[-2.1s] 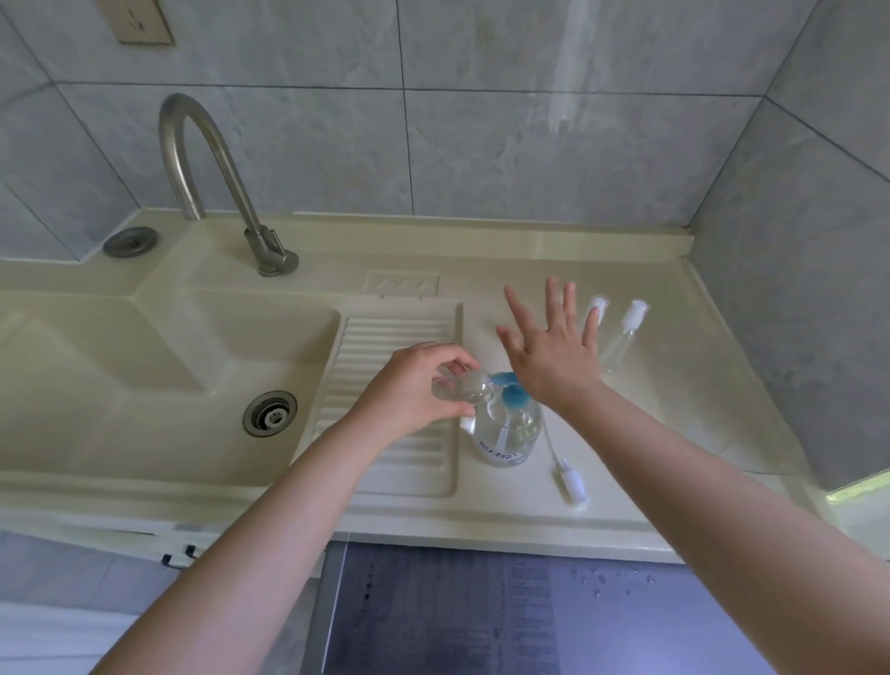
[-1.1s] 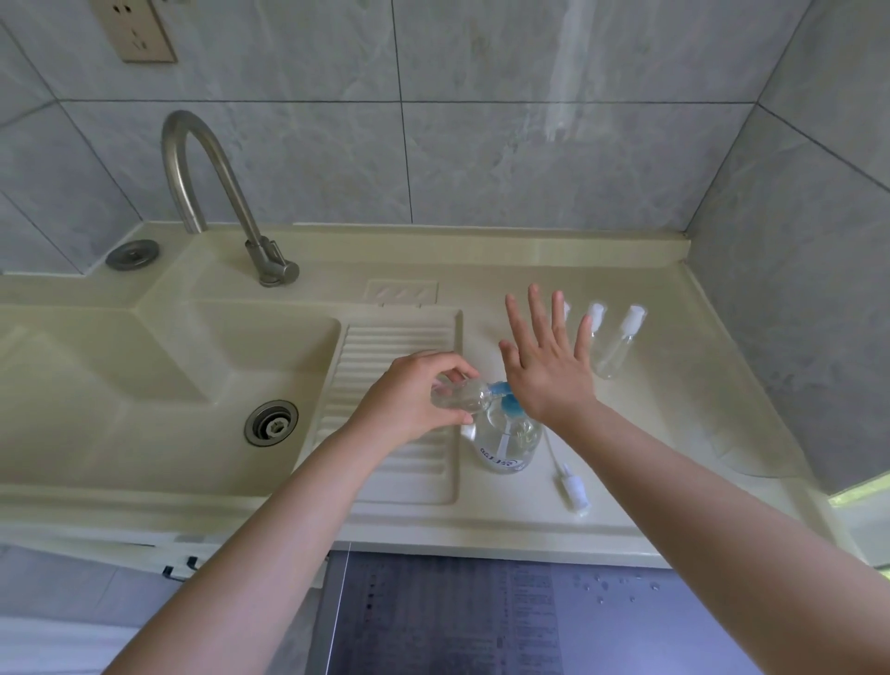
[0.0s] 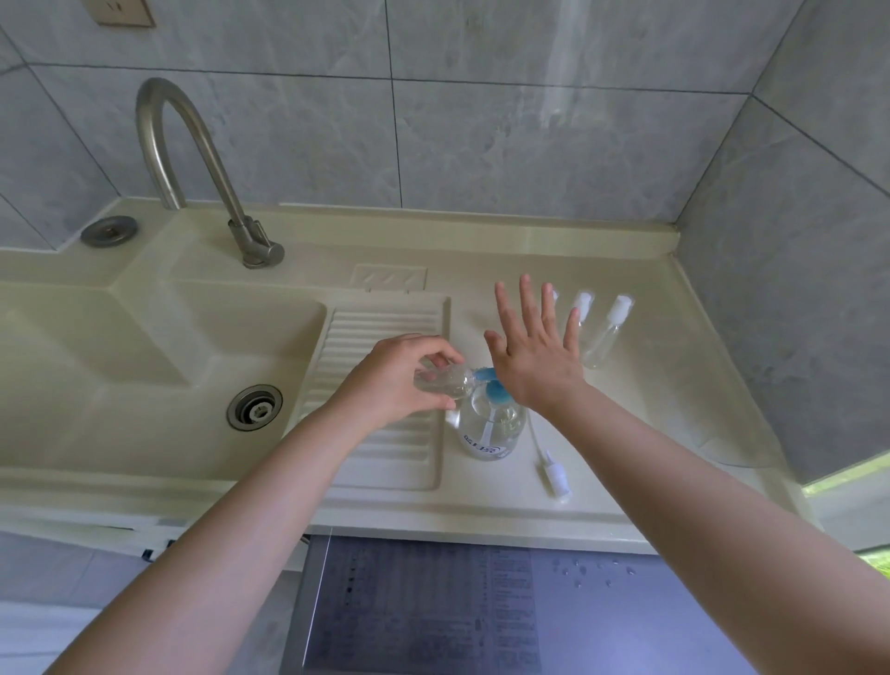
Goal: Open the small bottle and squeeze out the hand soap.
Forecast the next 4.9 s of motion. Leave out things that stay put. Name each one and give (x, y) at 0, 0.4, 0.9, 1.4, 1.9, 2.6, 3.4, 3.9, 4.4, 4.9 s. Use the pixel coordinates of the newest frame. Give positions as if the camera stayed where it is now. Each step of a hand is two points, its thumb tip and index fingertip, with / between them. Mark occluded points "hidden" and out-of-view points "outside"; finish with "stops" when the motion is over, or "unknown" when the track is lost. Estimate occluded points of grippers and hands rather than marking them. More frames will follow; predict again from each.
right hand: (494, 328)/(504, 282) (495, 322)/(503, 275) (497, 318)/(512, 271) (496, 317)/(505, 270) (502, 324)/(500, 273) (489, 310)/(493, 255) (498, 312)/(501, 260) (496, 313)/(502, 261) (487, 309)/(504, 255) (489, 315)/(498, 270)

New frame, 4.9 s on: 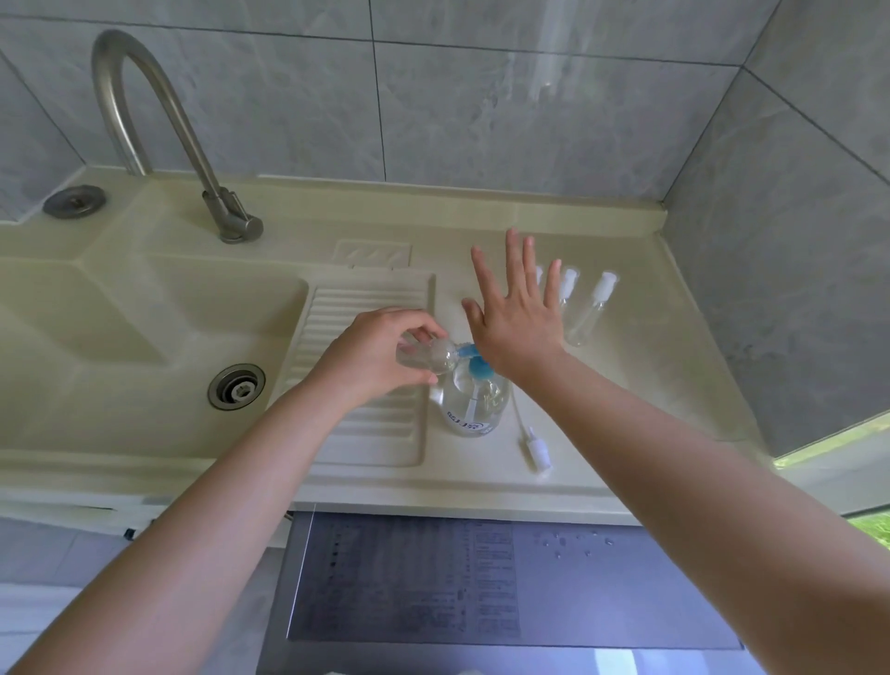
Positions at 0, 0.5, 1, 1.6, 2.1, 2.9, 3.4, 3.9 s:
right hand: (473, 290)/(482, 244) (478, 303)/(483, 265) (474, 288)/(489, 243) (484, 300)/(491, 261) (480, 292)/(494, 248) (469, 291)/(491, 240) (472, 282)/(495, 232) (477, 300)/(489, 262)

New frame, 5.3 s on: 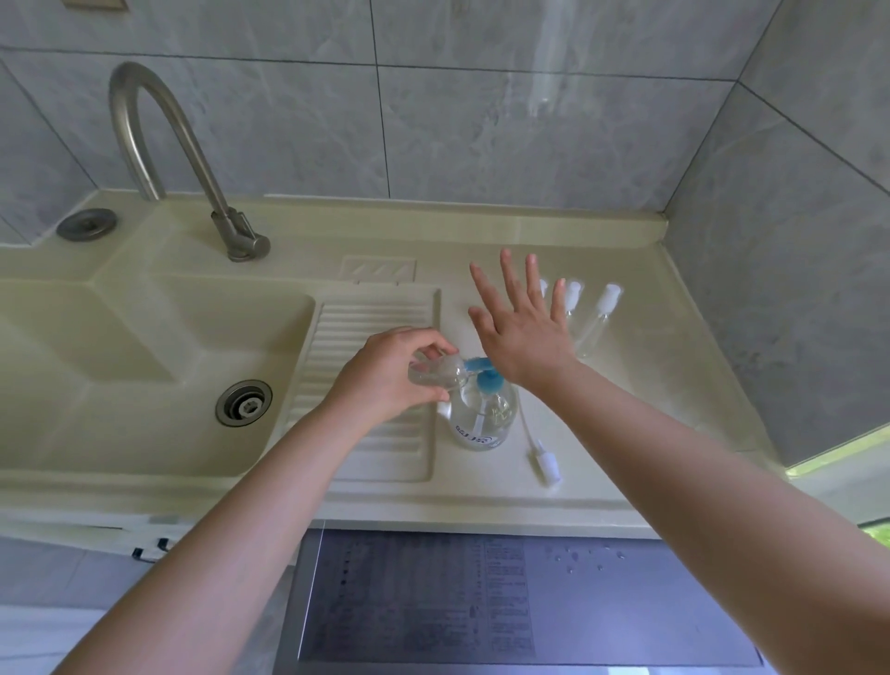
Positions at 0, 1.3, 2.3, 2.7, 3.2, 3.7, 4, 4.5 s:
right hand: (480, 306)/(479, 263) (486, 308)/(490, 270) (487, 305)/(493, 260) (491, 316)/(496, 270) (499, 326)/(499, 285) (493, 323)/(507, 283) (493, 331)/(493, 305) (493, 327)/(499, 295)

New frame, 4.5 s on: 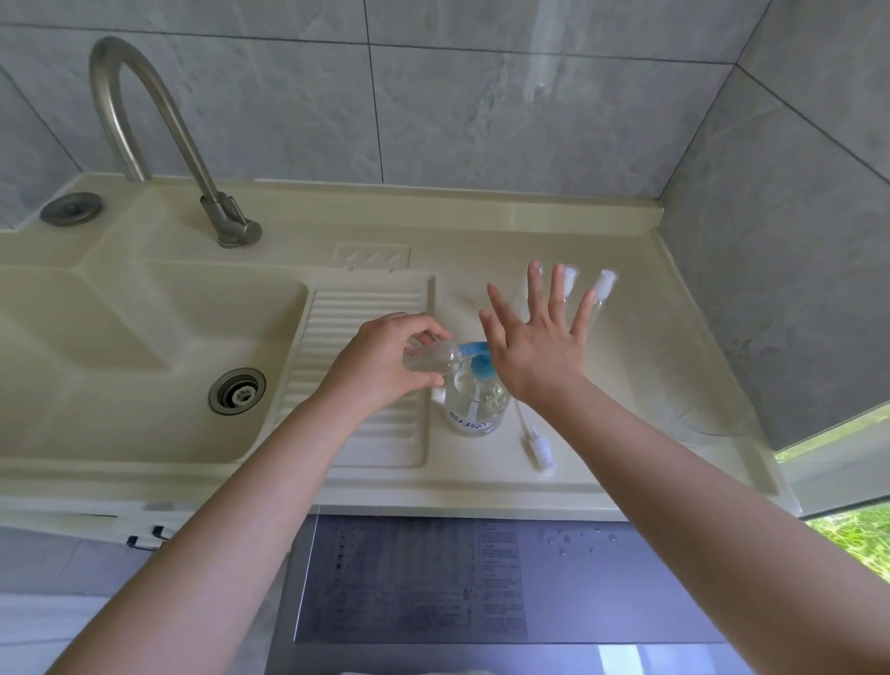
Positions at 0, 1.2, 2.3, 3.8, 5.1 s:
right hand: (487, 312)/(494, 280) (490, 305)/(511, 254) (488, 302)/(504, 249) (482, 313)/(501, 268) (482, 296)/(500, 252)

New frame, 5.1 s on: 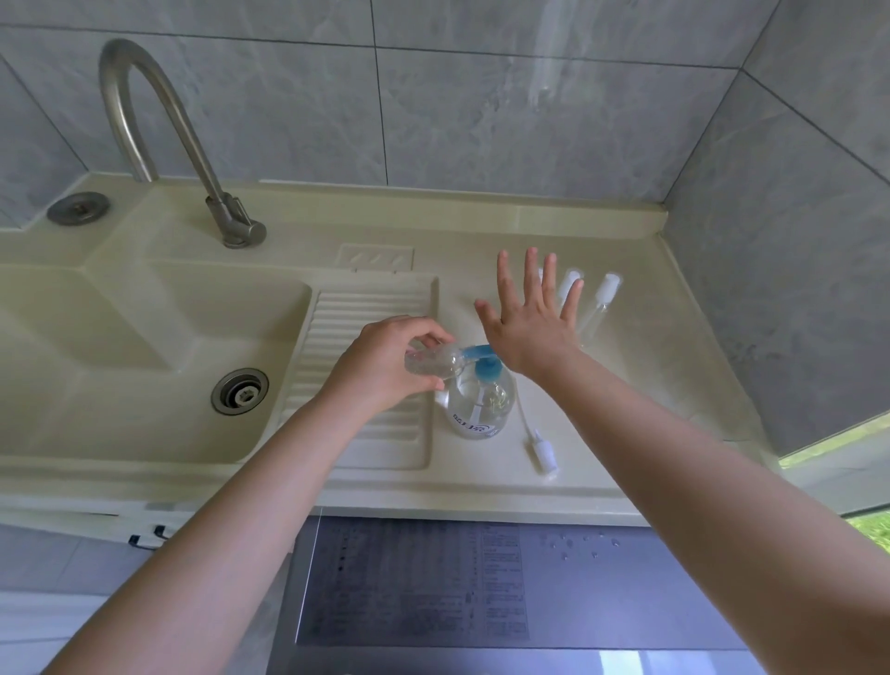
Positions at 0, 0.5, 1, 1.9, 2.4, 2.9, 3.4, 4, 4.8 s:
right hand: (486, 299)/(505, 255) (485, 299)/(504, 258) (479, 289)/(501, 243) (481, 288)/(501, 238) (475, 293)/(492, 246) (480, 279)/(496, 232) (490, 292)/(490, 305) (493, 366)/(485, 359) (491, 376)/(487, 372)

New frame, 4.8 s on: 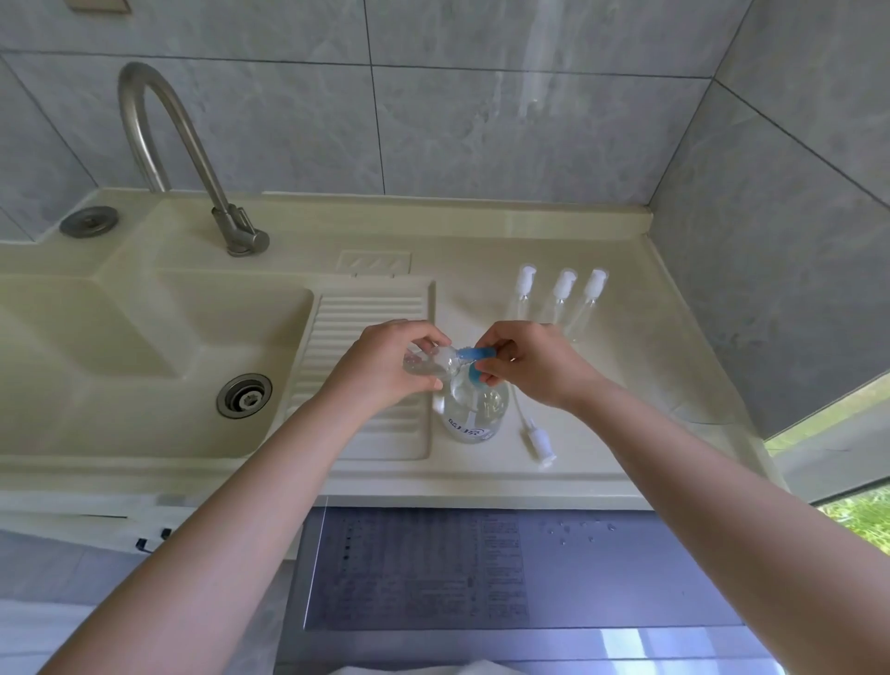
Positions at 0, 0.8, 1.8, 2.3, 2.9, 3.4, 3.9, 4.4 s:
right hand: (486, 365)/(481, 360) (481, 310)/(477, 326) (471, 287)/(491, 241) (478, 289)/(497, 247) (473, 283)/(489, 234) (478, 293)/(491, 238) (484, 308)/(485, 267) (478, 312)/(487, 269)

